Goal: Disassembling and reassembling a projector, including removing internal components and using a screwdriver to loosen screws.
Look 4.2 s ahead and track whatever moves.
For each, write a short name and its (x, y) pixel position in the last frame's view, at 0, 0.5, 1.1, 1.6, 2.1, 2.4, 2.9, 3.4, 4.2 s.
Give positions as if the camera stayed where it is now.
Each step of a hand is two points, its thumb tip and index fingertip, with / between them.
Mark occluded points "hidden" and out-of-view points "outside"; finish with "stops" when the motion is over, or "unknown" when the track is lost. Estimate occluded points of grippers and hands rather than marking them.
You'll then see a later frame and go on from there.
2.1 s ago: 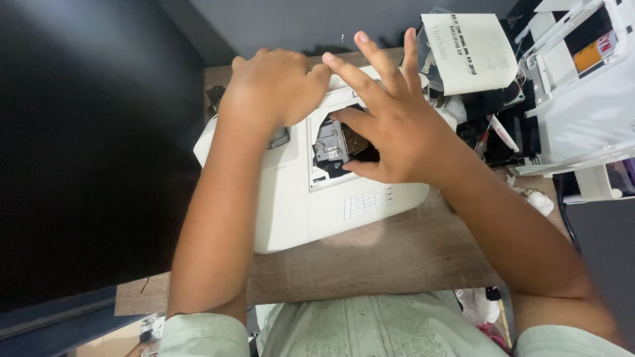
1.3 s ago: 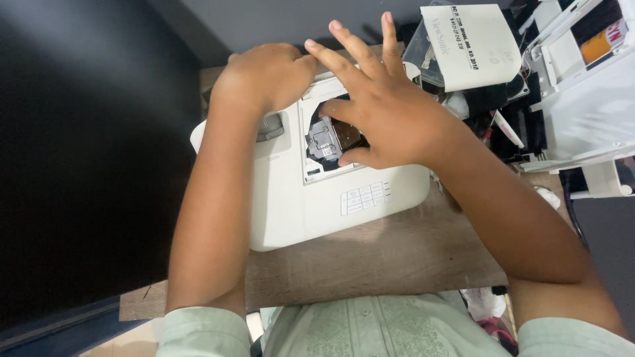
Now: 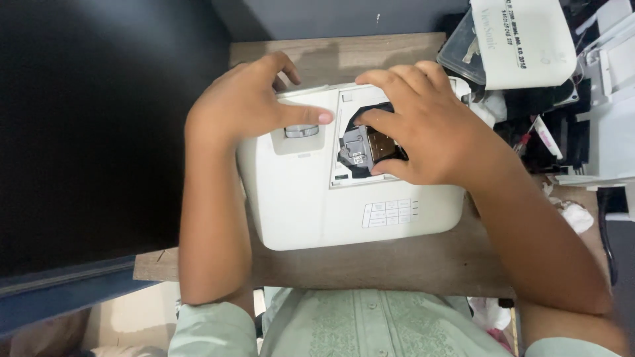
white projector: (349, 169) (351, 170) (351, 171) (351, 171) (351, 171) (352, 171) (350, 170) (350, 163) (356, 152)
grey and bronze projector lamp module: (369, 148) (371, 149) (371, 151) (367, 152) (365, 153) (367, 154) (366, 154) (366, 138) (369, 128)
left hand: (329, 123)/(295, 85) (327, 128)/(297, 82) (318, 139)/(297, 85) (317, 136)/(295, 85) (314, 137)/(295, 87) (317, 135)/(301, 86) (316, 128)/(301, 87) (321, 111)/(304, 81) (326, 103)/(311, 82)
right hand: (374, 172)/(365, 125) (375, 172)/(368, 125) (379, 173)/(366, 128) (376, 172)/(367, 130) (378, 161)/(362, 123) (378, 168)/(370, 128) (372, 162)/(372, 126) (377, 156)/(358, 118) (389, 143)/(384, 115)

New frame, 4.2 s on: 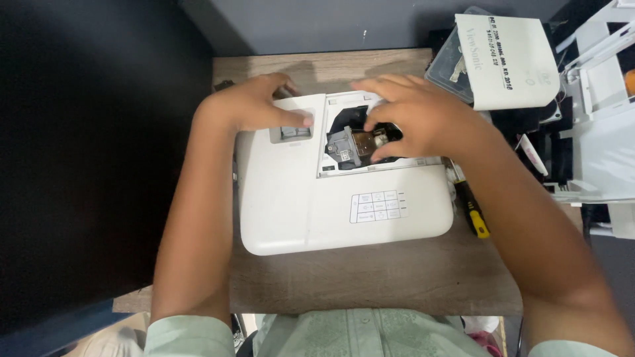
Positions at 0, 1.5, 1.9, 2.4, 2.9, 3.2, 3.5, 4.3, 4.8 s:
left hand: (311, 123)/(296, 99) (338, 156)/(354, 138) (328, 146)/(355, 139) (337, 140)/(353, 137) (333, 144)/(348, 142) (335, 143)/(349, 135) (335, 178)/(326, 158) (377, 209)/(339, 153) (376, 204)/(334, 157)
right hand: (377, 162)/(371, 133) (387, 154)/(378, 139) (386, 158)/(380, 142) (388, 158)/(383, 142) (368, 159)/(353, 139) (365, 167)/(354, 136) (366, 167)/(350, 129) (361, 164)/(344, 135) (360, 163)/(351, 132)

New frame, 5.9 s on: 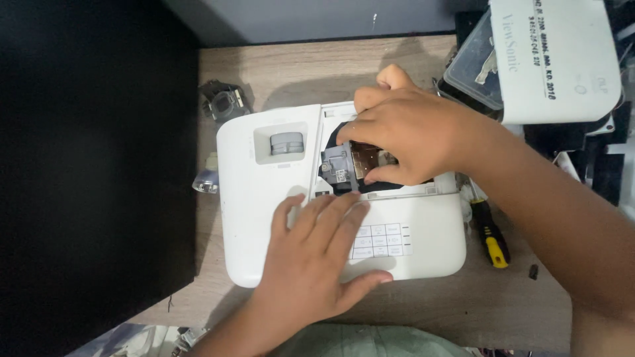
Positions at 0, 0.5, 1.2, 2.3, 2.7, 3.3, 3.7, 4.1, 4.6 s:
left hand: (394, 275)/(364, 207) (417, 250)/(376, 187) (414, 225)/(399, 181) (402, 227)/(402, 183) (398, 225)/(400, 185) (398, 228)/(398, 186) stops
right hand: (370, 185)/(351, 147) (367, 155)/(357, 145) (395, 154)/(384, 151) (454, 155)/(454, 183) (421, 182)/(419, 182) (424, 181)/(419, 180) (416, 183)/(413, 185) (417, 179)/(412, 181) (411, 179)/(410, 179)

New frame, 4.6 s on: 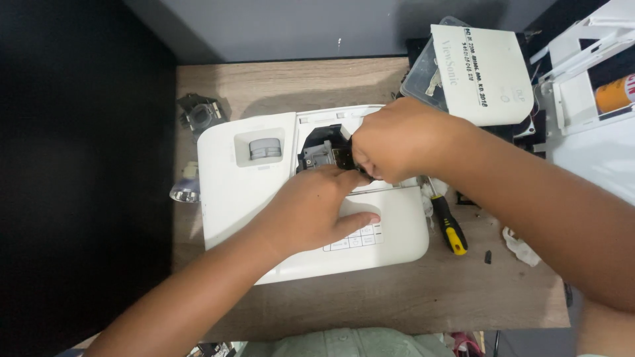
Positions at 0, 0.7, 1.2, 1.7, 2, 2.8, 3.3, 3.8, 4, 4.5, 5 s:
white projector: (313, 191) (313, 191) (313, 191) (313, 191) (313, 191) (313, 191) (313, 191) (322, 194) (323, 195) (322, 203) (322, 201)
grey and bronze projector lamp module: (334, 159) (340, 161) (332, 163) (332, 169) (332, 171) (331, 170) (334, 166) (343, 160) (343, 161) (339, 170) (334, 173)
left hand: (370, 217)/(366, 183) (330, 175)/(329, 162) (274, 239)/(250, 203) (293, 268)/(242, 207) (298, 278)/(250, 216) (300, 289)/(248, 222) (296, 306)/(253, 216) (262, 140)/(238, 120) (252, 141)/(242, 119) (245, 142)/(234, 118) (244, 138)/(232, 116)
right hand: (379, 177)/(379, 178) (352, 164)/(362, 155) (344, 182)/(336, 152) (348, 181)/(325, 149) (348, 184)/(325, 150) (343, 185)/(317, 155) (344, 186)/(316, 143) (365, 179)/(334, 136) (363, 179)/(333, 139) (354, 179)/(336, 149) (336, 174)/(337, 149)

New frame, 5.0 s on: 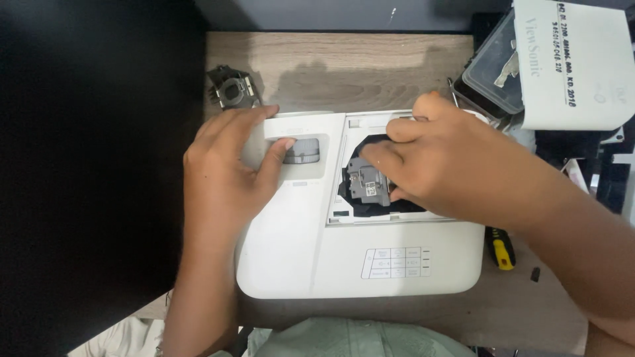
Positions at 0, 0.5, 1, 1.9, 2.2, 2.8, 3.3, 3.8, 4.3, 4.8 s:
right hand: (383, 183)/(389, 156) (369, 155)/(395, 171) (371, 164)/(390, 173) (380, 166)/(394, 176) (381, 160)/(401, 174) (380, 166)/(391, 174) (381, 159)/(379, 162) (391, 161)/(357, 174) (384, 172)/(354, 170) (384, 176)/(350, 174)

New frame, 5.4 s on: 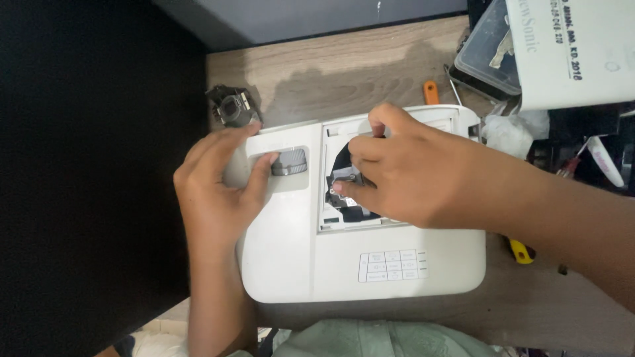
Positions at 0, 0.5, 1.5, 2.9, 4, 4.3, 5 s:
white projector: (359, 209) (359, 209) (362, 205) (364, 218) stops
grey and bronze projector lamp module: (358, 188) (358, 188) (360, 182) (362, 195) (363, 201) stops
left hand: (269, 149)/(255, 129) (269, 149)/(258, 131) (272, 146)/(258, 128) (299, 159)/(298, 133) (299, 161)/(300, 140) stops
right hand: (369, 181)/(337, 177) (367, 184)/(340, 176) (354, 208)/(350, 183) (363, 208)/(370, 190) (401, 183)/(372, 170) (377, 164)/(356, 180) (360, 179)/(360, 188)

